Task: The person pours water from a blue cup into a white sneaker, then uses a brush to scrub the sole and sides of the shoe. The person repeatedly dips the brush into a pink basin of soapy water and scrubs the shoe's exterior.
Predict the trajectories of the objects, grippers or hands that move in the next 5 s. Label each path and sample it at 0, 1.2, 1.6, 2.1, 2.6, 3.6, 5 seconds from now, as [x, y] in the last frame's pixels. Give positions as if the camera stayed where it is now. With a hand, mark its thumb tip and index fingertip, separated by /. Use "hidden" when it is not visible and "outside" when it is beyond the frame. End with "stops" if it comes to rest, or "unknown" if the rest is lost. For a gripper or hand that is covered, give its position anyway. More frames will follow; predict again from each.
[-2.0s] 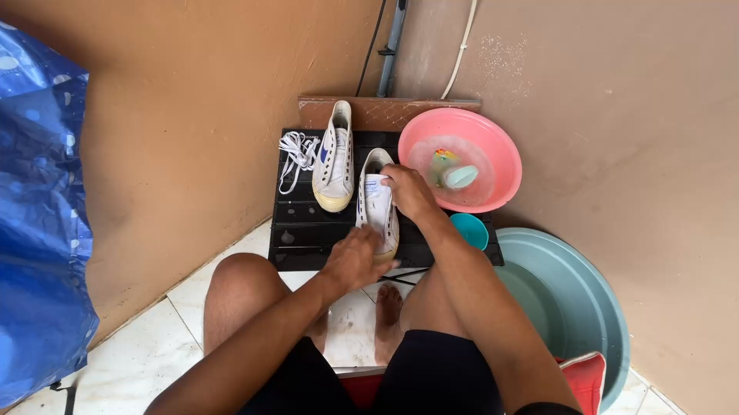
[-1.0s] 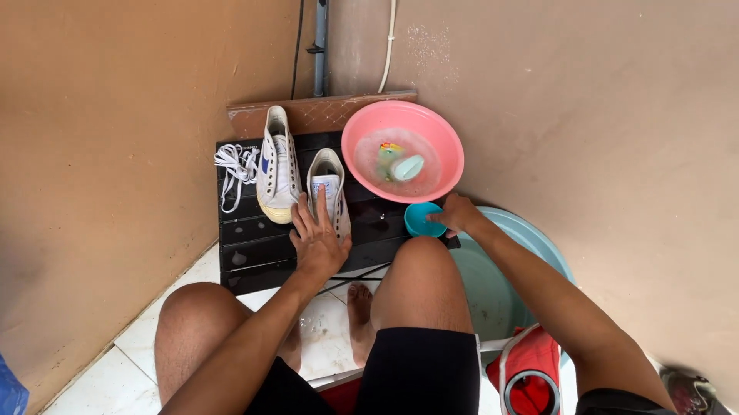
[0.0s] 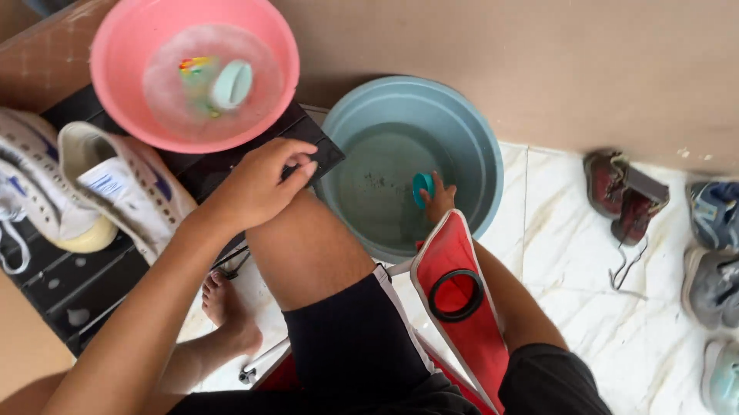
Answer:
small blue plastic cup: [423, 189] [374, 138] [235, 157] [130, 184] [120, 170] [95, 126] [66, 144]
white sneaker with blue swoosh: [129, 196] [129, 196] [129, 196] [139, 204] [172, 199] [179, 209] [146, 235]
left hand: [309, 167]/[316, 151] [259, 182]/[267, 170] [126, 203]/[76, 208] [203, 211]/[71, 188] [214, 224]/[135, 194] [164, 178]/[154, 166] [156, 216]/[157, 199]
right hand: [421, 188]/[434, 170] [394, 146]/[388, 122] [278, 149]/[264, 125] [168, 170]/[158, 146] [160, 153]/[145, 119] [136, 110]/[132, 70] [108, 120]/[101, 75]

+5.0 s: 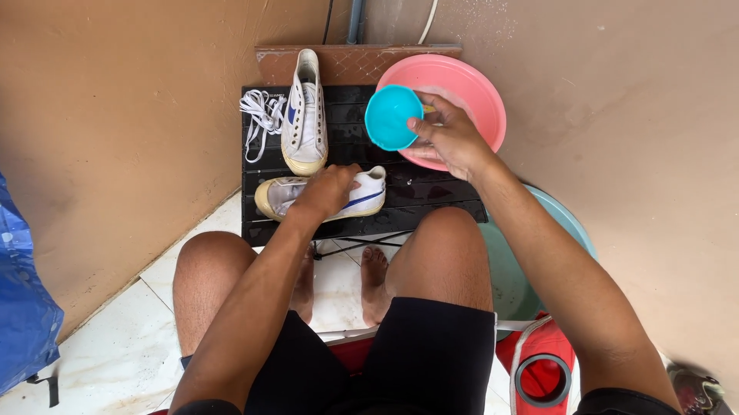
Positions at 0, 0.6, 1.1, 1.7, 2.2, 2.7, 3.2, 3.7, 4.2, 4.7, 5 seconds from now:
small blue plastic cup: [394, 118] [381, 148] [405, 141] [515, 273] [475, 291] [493, 232] [455, 161] [383, 155] [405, 126] [396, 114] [382, 106]
white sneaker with blue swoosh: [323, 194] [325, 197] [325, 196] [293, 207] [293, 207] [293, 207] [315, 202] [325, 197] [351, 173] [338, 165] [338, 161]
left hand: [355, 185]/[360, 175] [364, 184]/[370, 169] [380, 189]/[381, 151] [495, 213]/[502, 208] [491, 219]/[497, 215] [465, 207]/[468, 206] [357, 203]/[355, 174] [354, 184]/[357, 178] [334, 144]/[342, 140] [321, 116]/[326, 123] [308, 107]/[288, 81]
right hand: [409, 117]/[414, 94] [392, 163]/[391, 121] [416, 157]/[427, 113] [511, 271]/[530, 265] [487, 299]/[489, 289] [502, 244]/[499, 230] [470, 174]/[460, 160] [398, 159]/[391, 149] [421, 134]/[414, 123] [416, 117]/[406, 107] [403, 112]/[395, 101]

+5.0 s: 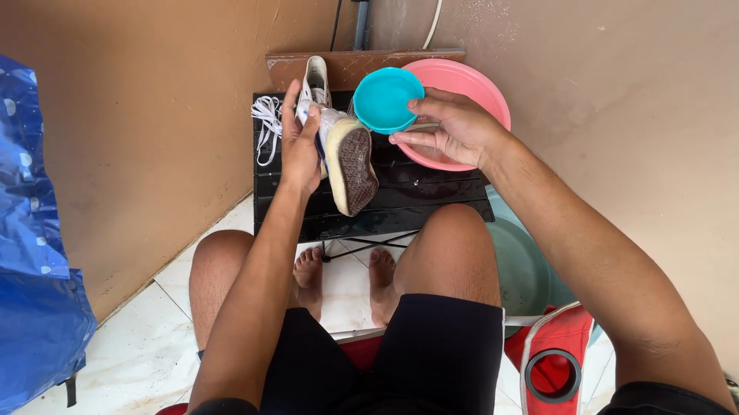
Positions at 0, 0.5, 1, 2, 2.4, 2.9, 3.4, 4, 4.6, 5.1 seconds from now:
small blue plastic cup: [388, 100] [383, 90] [385, 85] [411, 99] [405, 141] [386, 157] [382, 154] [391, 154] [394, 138] [390, 144]
white sneaker with blue swoosh: [344, 159] [345, 158] [354, 146] [364, 181] [356, 189] [351, 201] [360, 201] stops
left hand: [315, 104]/[296, 79] [346, 115]/[326, 88] [380, 156]/[365, 122] [374, 217]/[403, 186] [353, 265]/[399, 226] [334, 207]/[334, 200] [352, 212]/[359, 197] [351, 172]/[362, 170] [377, 175]/[376, 169] [362, 159]/[358, 159]
right hand: [409, 106]/[401, 96] [401, 94]/[397, 79] [404, 88]/[398, 80] [430, 101]/[425, 90] [424, 144]/[422, 130] [401, 158]/[397, 145] [396, 156]/[394, 143] [404, 155]/[404, 136] [408, 141]/[412, 123] [403, 146]/[407, 126]

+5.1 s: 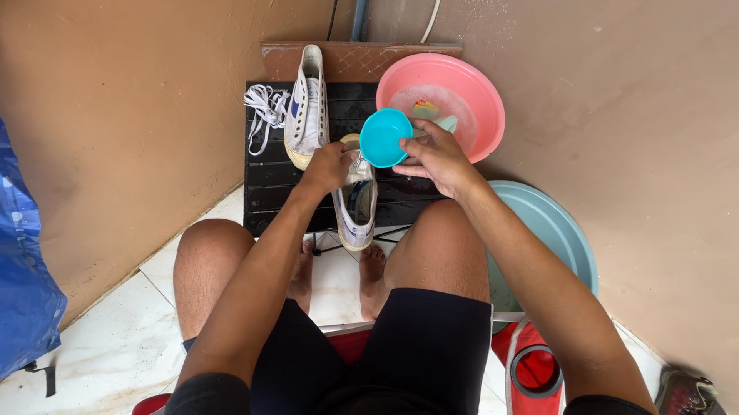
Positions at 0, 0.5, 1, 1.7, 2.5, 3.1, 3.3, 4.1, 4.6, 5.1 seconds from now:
small blue plastic cup: [386, 137] [382, 136] [381, 142] [381, 145] [491, 174] [504, 284] [500, 273] [479, 257] [479, 257] hidden
left hand: [357, 152]/[353, 153] [358, 153]/[353, 149] [360, 196]/[359, 188] [373, 158]/[372, 153] [377, 189]/[376, 180] [377, 191]/[376, 182] [377, 191]/[375, 183] [397, 195]/[403, 179] [396, 199]/[406, 189] [354, 187]/[351, 171]
right hand: [399, 140]/[403, 119] [394, 139]/[401, 118] [393, 145]/[397, 119] [391, 157]/[401, 117] [488, 200]/[512, 156] [506, 275]/[522, 278] [506, 265]/[522, 268] [500, 282]/[513, 282] [532, 263]/[533, 262] [442, 185]/[428, 169]

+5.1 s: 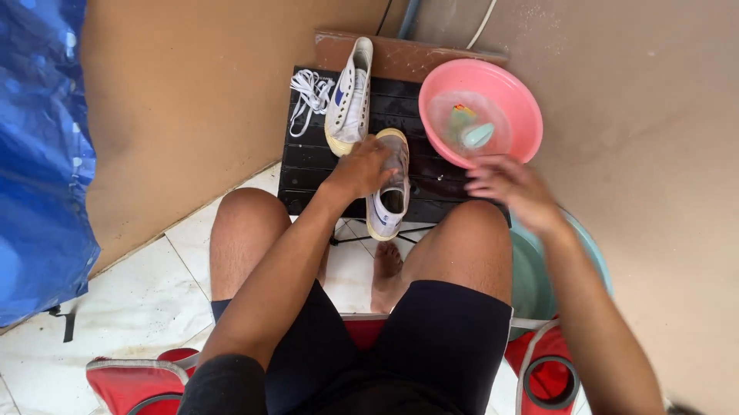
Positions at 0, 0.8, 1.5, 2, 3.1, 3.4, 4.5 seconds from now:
white sneaker with blue swoosh: [388, 186] [395, 182] [397, 175] [397, 175] [397, 175] [397, 175] [377, 168]
white sneaker with blue swoosh: [349, 99] [349, 99] [363, 90] [379, 57] [378, 66] [369, 72] [369, 72]
left hand: [396, 171]/[394, 156] [386, 169]/[389, 160] [380, 155]/[344, 112] [340, 105]/[346, 62] [342, 91]/[362, 35] [383, 126]/[383, 87] [368, 185]/[375, 168]
right hand: [487, 175]/[474, 160] [414, 181]/[411, 170] [386, 81]/[375, 70] [393, 47]/[392, 45] [395, 72]/[390, 61] [387, 126]/[405, 138] [393, 163]/[391, 133]

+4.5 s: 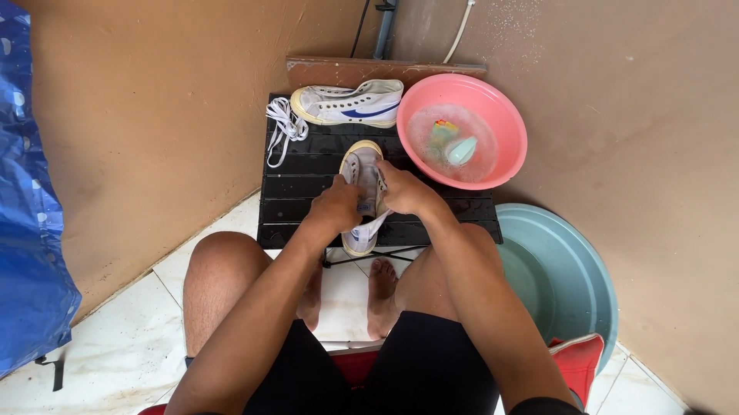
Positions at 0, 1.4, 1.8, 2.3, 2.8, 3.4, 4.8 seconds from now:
white sneaker with blue swoosh: [364, 197] [365, 198] [362, 199] [362, 197] [359, 199] [362, 156] [366, 144]
left hand: [356, 216]/[362, 197] [353, 179]/[362, 177] [354, 168]/[362, 160] [357, 161]/[354, 163] [359, 171]/[353, 176] [345, 166]/[334, 124] [353, 160]/[330, 117]
right hand: [379, 193]/[375, 162] [379, 180]/[375, 178] [373, 164]/[375, 160] [369, 155]/[377, 147] [364, 168]/[382, 175] [385, 165]/[378, 135] [386, 171]/[376, 139]

